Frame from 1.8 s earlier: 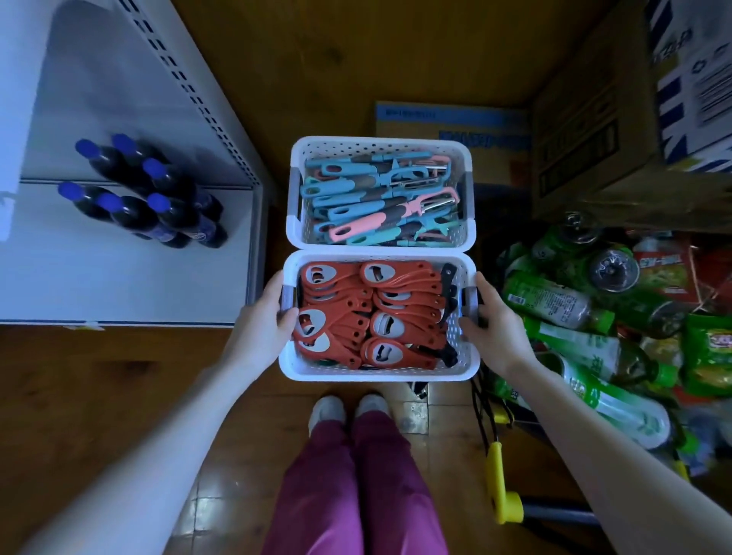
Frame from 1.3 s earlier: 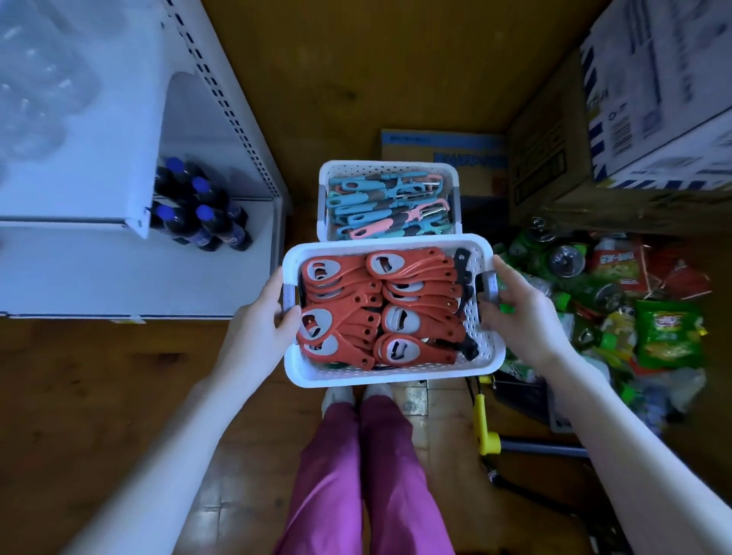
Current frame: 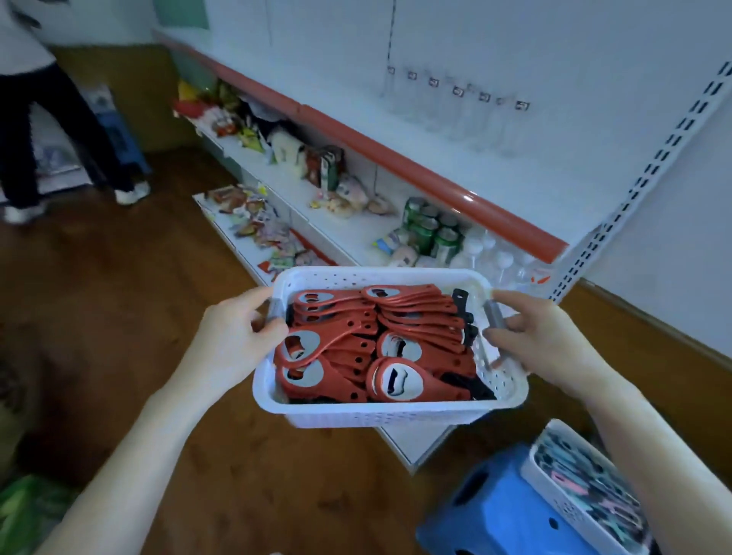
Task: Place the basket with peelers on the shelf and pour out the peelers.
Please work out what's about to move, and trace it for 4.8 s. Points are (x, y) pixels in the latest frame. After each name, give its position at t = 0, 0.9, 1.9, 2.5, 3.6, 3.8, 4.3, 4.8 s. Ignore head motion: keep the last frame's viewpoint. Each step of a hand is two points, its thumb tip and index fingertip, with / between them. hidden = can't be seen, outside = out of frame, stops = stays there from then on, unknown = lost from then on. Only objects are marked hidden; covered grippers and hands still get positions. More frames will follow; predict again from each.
white perforated basket with grey handles: (389, 347) (219, 138) (154, 30) (152, 9) (191, 18) (191, 18) (193, 15) (204, 16)
pile of red, green and black bottle openers: (380, 346) (214, 137) (147, 23) (146, 0) (190, 13) (191, 14) (193, 13) (200, 13)
left hand: (273, 309)/(280, 283) (149, 121)/(158, 107) (107, 8)/(114, 7) outside (166, 4)/(168, 4) (167, 5)/(170, 4) outside (177, 0)/outside
right hand: (487, 330)/(480, 289) (280, 124)/(273, 114) (193, 20)/(195, 10) outside (219, 11)/(221, 10) (220, 14)/(221, 10) (225, 13)/(227, 10) (234, 13)/(235, 9)

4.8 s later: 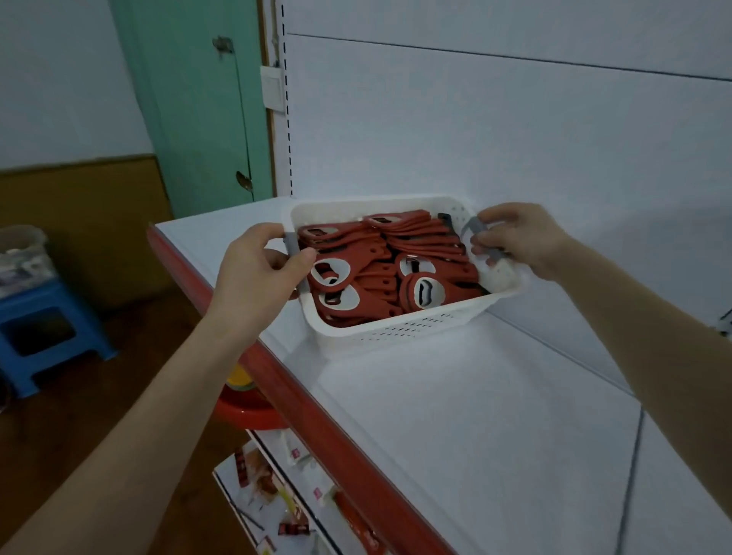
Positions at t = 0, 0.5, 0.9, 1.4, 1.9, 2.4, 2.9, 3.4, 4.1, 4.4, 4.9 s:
white perforated basket with grey handles: (400, 278) (417, 273) (433, 287) (444, 283) (454, 258) (449, 231) (437, 211) (421, 201) (353, 211) (294, 178) (251, 200)
pile of red, green and black bottle openers: (388, 269) (391, 279) (400, 291) (429, 344) (429, 353) (427, 358) (426, 373) (440, 380) stops
left hand: (311, 244)/(297, 223) (346, 275)/(322, 233) (368, 311)/(348, 273) (365, 317)/(368, 303) (366, 321)/(369, 307) (357, 298)/(360, 289) (342, 273)/(345, 264) (326, 264)/(321, 253) (264, 221)/(246, 193) (207, 184)/(185, 157) (175, 169)/(171, 166)
right hand: (477, 243)/(473, 224) (507, 252)/(504, 223) (520, 263)/(523, 240) (532, 266)/(532, 247) (536, 269)/(546, 250) (537, 245)/(551, 225) (532, 220)/(547, 196) (519, 206)/(534, 177) (455, 186)/(456, 170) (392, 180)/(395, 163) (340, 170)/(337, 167)

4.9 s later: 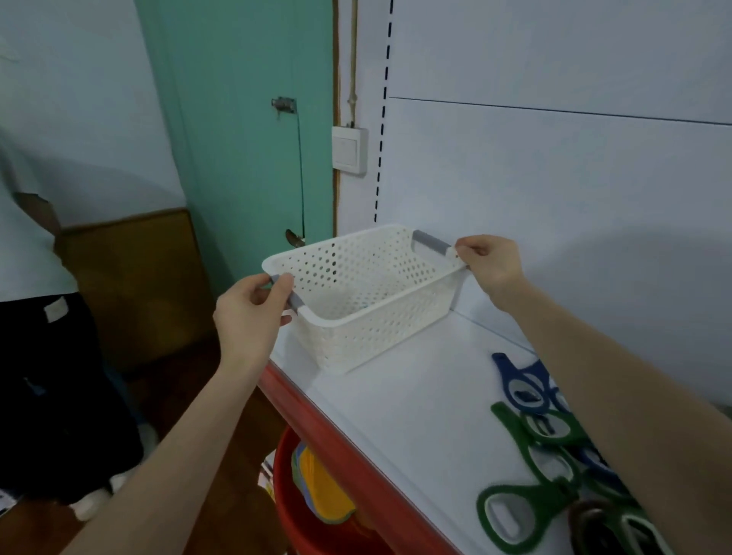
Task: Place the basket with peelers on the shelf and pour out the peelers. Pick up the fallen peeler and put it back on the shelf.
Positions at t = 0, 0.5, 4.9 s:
white perforated basket with grey handles: (364, 295) (335, 278) hidden
right hand: (460, 249)/(454, 245) (445, 244)/(437, 248) unknown

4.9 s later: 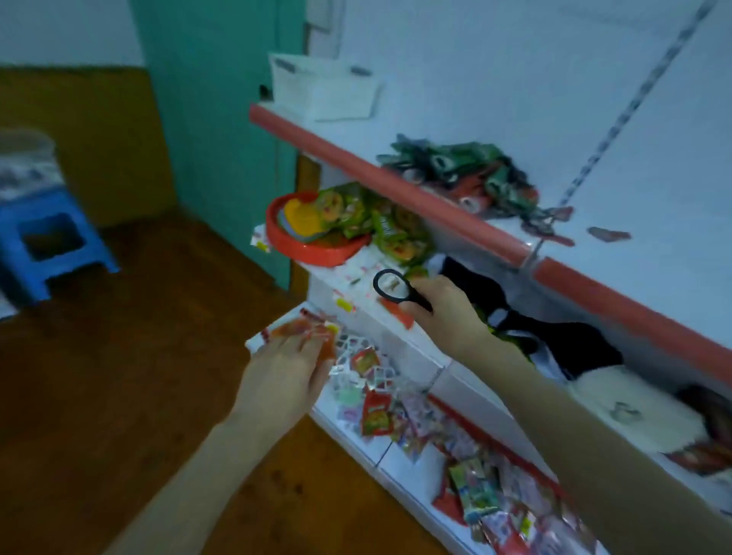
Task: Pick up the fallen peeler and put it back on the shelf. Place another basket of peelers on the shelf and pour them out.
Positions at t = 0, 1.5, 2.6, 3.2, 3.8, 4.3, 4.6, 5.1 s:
left hand: (320, 364)/(310, 357) outside/(727, 345) unknown
right hand: (400, 300)/(411, 305) outside unknown

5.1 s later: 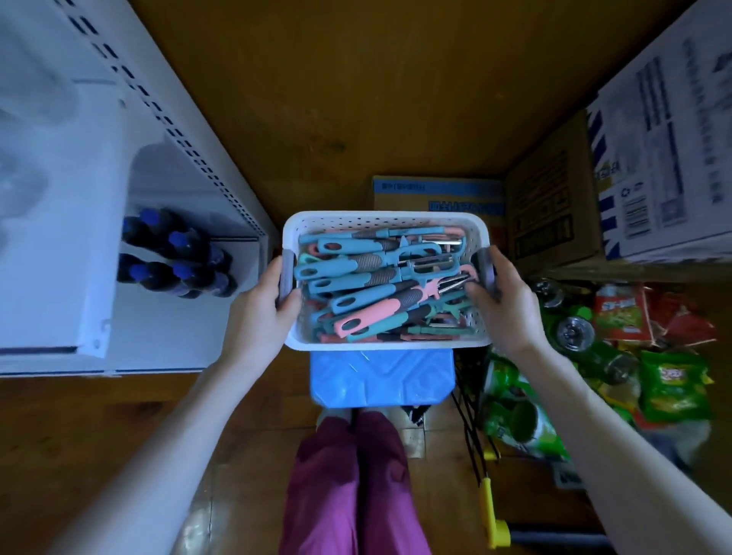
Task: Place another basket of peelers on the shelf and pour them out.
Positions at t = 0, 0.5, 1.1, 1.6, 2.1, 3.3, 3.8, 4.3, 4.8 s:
white basket of blue and pink peelers: (387, 280) (363, 437) hidden hidden hidden hidden hidden hidden hidden
left hand: (299, 286)/(292, 249) (71, 537)/(32, 425) unknown
right hand: (471, 280)/(493, 244) (598, 407)/(635, 284) unknown

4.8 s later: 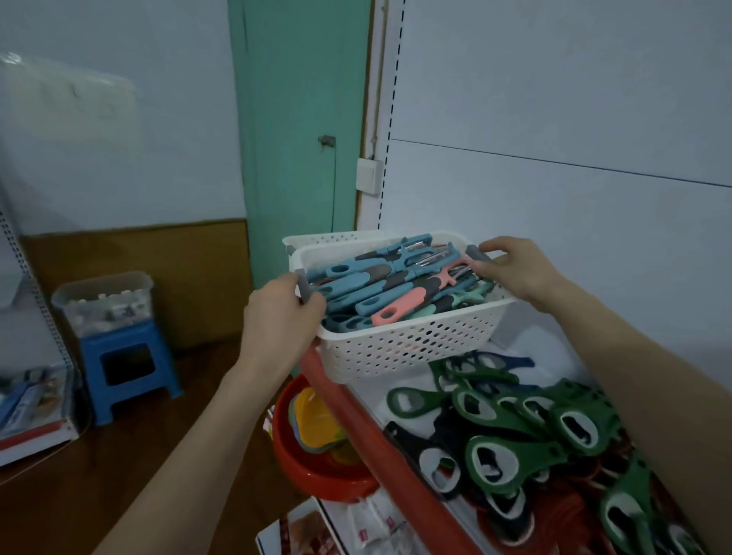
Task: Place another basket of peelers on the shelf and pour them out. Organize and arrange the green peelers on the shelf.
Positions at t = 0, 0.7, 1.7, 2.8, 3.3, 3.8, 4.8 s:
pile of red, green and black bottle openers: (532, 452) (532, 452) (526, 451) (550, 472) (548, 473) (562, 490) (566, 473)
white basket of blue and pink peelers: (400, 306) (384, 324) (364, 324) (402, 319) (412, 311) (406, 310) (406, 310)
left hand: (312, 289)/(314, 289) (315, 298)/(316, 311) (288, 300)/(291, 314) (341, 296)/(342, 304) (352, 286)/(348, 294) (387, 326)/(363, 306) (611, 511)/(591, 427)
right hand: (465, 261)/(473, 249) (441, 283)/(445, 272) (442, 383)/(432, 355) (471, 390)/(466, 393) (470, 389)/(462, 386) (481, 381)/(471, 377) outside/(651, 495)

